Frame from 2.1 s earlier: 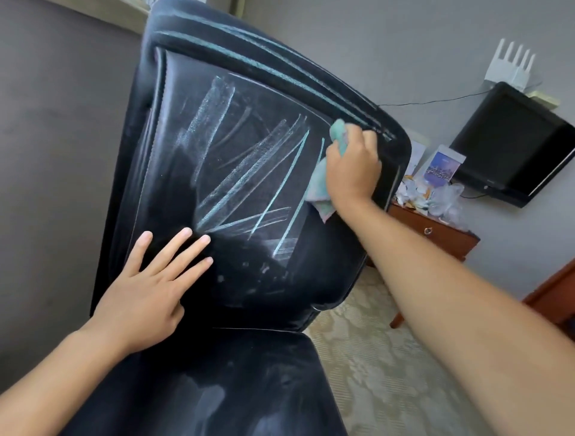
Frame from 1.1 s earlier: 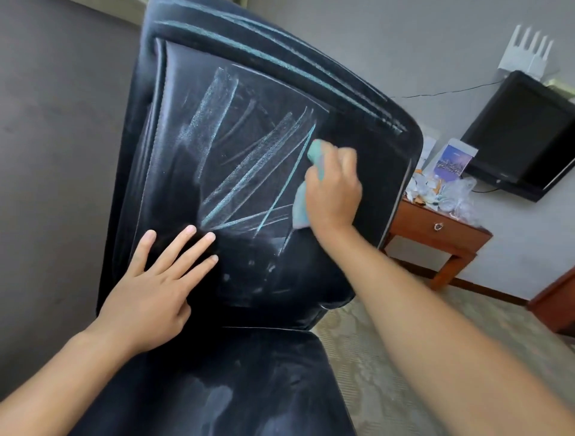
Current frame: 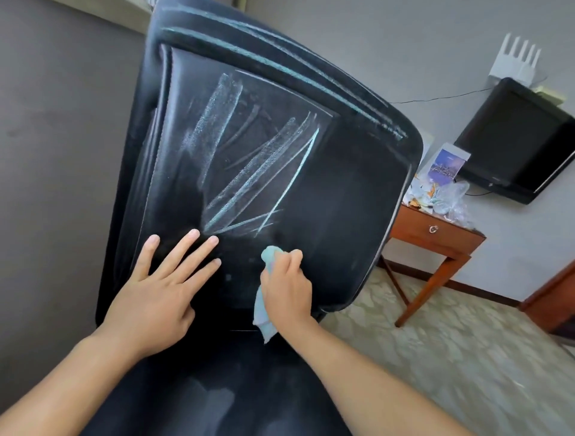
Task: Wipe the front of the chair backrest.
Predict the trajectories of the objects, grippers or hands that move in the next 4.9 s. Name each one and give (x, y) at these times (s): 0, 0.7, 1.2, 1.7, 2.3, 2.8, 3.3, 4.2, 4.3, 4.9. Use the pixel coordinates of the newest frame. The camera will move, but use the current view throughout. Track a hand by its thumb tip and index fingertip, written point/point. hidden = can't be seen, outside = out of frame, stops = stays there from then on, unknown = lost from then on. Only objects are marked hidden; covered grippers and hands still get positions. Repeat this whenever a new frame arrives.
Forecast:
teal and pink cleaning cloth: (264, 297) (271, 287) (302, 159) (278, 298) (285, 279) (195, 285) (250, 225) (203, 240) (160, 274) (258, 242)
left hand: (174, 314)/(210, 261) (175, 316)/(211, 261) (175, 316)/(211, 262) (176, 313)/(200, 275) (137, 293)/(169, 258) (126, 282)/(157, 248) (138, 314)/(168, 246) (113, 303)/(159, 295) (101, 299)/(145, 297) (121, 301)/(166, 276)
right hand: (269, 280)/(284, 266) (271, 264)/(284, 250) (315, 129)/(326, 125) (284, 267)/(289, 252) (297, 255)/(313, 250) (203, 285)/(199, 265) (240, 226)/(262, 217) (206, 232)/(221, 239) (153, 251)/(173, 251) (269, 214)/(283, 214)

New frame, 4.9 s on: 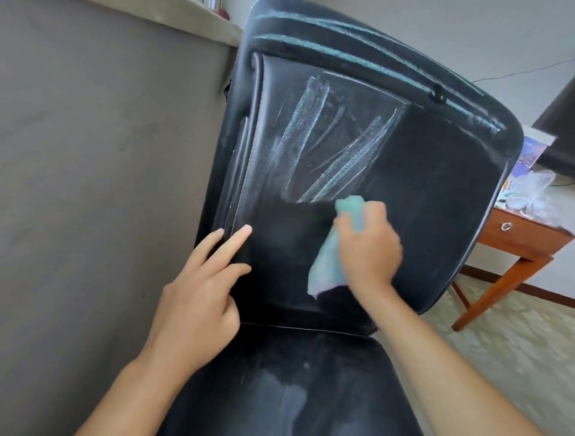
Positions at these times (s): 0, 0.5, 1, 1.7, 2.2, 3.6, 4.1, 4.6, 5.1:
teal and pink cleaning cloth: (332, 245) (335, 251) (350, 241) (323, 193) (350, 192) (249, 338) (317, 153) (302, 136) (301, 160)
left hand: (213, 300)/(251, 278) (223, 301)/(253, 279) (229, 306)/(246, 281) (231, 304)/(249, 282) (220, 301)/(252, 274) (179, 280)/(203, 258) (240, 233)/(247, 183) (268, 231)/(266, 163) (267, 233)/(265, 165)
right hand: (343, 217)/(358, 217) (348, 203)/(361, 207) (367, 193)/(378, 196) (335, 171)/(347, 176) (368, 167)/(376, 175) (252, 353)/(239, 331) (329, 150)/(310, 109) (294, 124)/(312, 121) (292, 81)/(314, 81)

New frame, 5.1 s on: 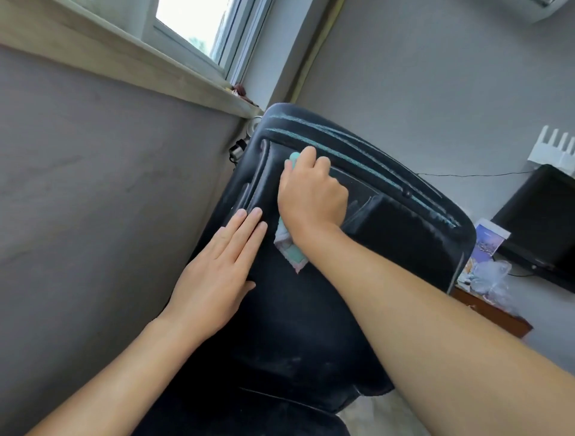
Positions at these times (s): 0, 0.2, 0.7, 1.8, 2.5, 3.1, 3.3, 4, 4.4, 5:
teal and pink cleaning cloth: (287, 225) (287, 231) (373, 274) (351, 245) (369, 229) (331, 212) (431, 268) (303, 126) (365, 155) (348, 166)
left hand: (246, 285)/(255, 224) (231, 255)/(252, 220) (306, 215)/(313, 150) (279, 241)/(304, 152) (279, 235)/(272, 189) (240, 324)/(246, 272) (275, 283)/(285, 236) (270, 282)/(286, 231) (268, 253)/(288, 210) (269, 254)/(286, 210)
right hand: (289, 162)/(306, 164) (286, 186)/(305, 188) (394, 224)/(405, 233) (370, 203)/(382, 211) (388, 187)/(392, 193) (326, 170)/(332, 170) (441, 227)/(442, 230) (292, 118)/(297, 114) (372, 131)/(380, 134) (344, 160)/(347, 155)

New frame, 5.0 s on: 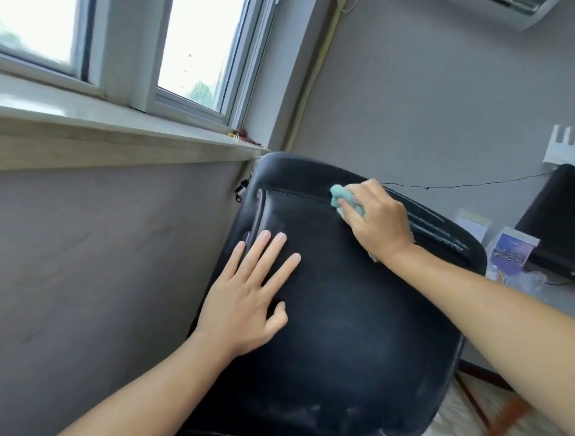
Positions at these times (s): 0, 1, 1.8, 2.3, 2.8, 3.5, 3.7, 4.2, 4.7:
teal and pink cleaning cloth: (347, 203) (434, 247) (422, 262) (367, 213) (411, 285) outside outside outside outside
left hand: (277, 300)/(289, 253) (351, 242)/(343, 197) (344, 237)/(324, 189) (341, 238)/(326, 190) (343, 250)/(331, 203) outside outside outside outside
right hand: (341, 198)/(344, 192) (444, 212)/(445, 214) (417, 232)/(418, 222) (372, 168)/(370, 171) (427, 250)/(424, 236) outside outside outside/(400, 435) outside

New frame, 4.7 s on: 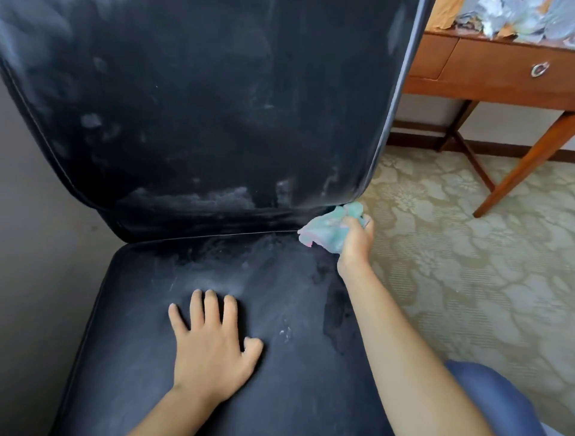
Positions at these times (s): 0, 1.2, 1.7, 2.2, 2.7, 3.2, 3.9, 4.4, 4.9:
teal and pink cleaning cloth: (332, 227) (153, 246) (321, 262) (315, 327) (322, 380) (337, 373) (363, 399) (352, 380) outside
black leather swivel chair: (225, 144) (225, 144) (225, 144) (225, 144) (225, 144) (225, 144) (225, 144) (291, 125) (399, 148)
left hand: (245, 339)/(224, 318) (211, 351)/(216, 311) (160, 371)/(148, 319) (231, 422)/(191, 352) (209, 428)/(188, 340) outside outside/(268, 435) outside/(266, 393) (254, 420)/(227, 341)
right hand: (343, 217)/(348, 214) (147, 255)/(165, 240) (318, 265)/(335, 260) (302, 337)/(331, 328) (314, 388)/(343, 385) (314, 389)/(342, 351) (358, 395)/(371, 388) (345, 372)/(363, 372) outside/(297, 422)

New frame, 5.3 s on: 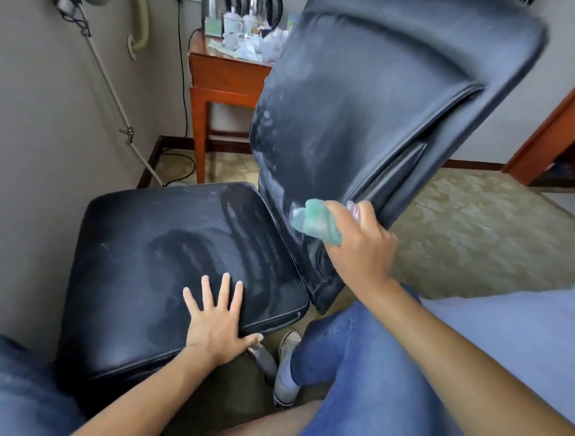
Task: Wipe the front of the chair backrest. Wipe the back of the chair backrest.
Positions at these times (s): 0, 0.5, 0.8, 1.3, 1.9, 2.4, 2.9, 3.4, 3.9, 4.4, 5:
teal and pink cleaning cloth: (322, 221) (375, 228) (363, 177) (370, 229) (314, 265) (279, 255) (243, 247) (346, 257) (377, 260) (341, 319) (295, 315)
black leather swivel chair: (332, 166) (325, 173) (318, 172) (306, 162) (297, 155) (306, 153) (312, 154) (309, 156) (324, 185) (305, 204) (274, 207)
left hand: (262, 337)/(235, 296) (251, 336)/(228, 299) (251, 335)/(228, 298) (261, 330)/(240, 301) (262, 325)/(249, 298) (254, 326)/(256, 296) (230, 289)/(220, 254) (230, 320)/(205, 286) (187, 318)/(196, 277) (371, 223)/(343, 149) (287, 187)/(278, 108)
right hand: (352, 211)/(334, 202) (396, 224)/(384, 205) (355, 192)/(373, 162) (384, 212)/(389, 206) (329, 259)/(332, 248) (273, 242)/(288, 237) (243, 246)/(244, 234) (349, 253)/(348, 242) (382, 233)/(375, 220) (341, 287)/(344, 292) (295, 302)/(335, 271)

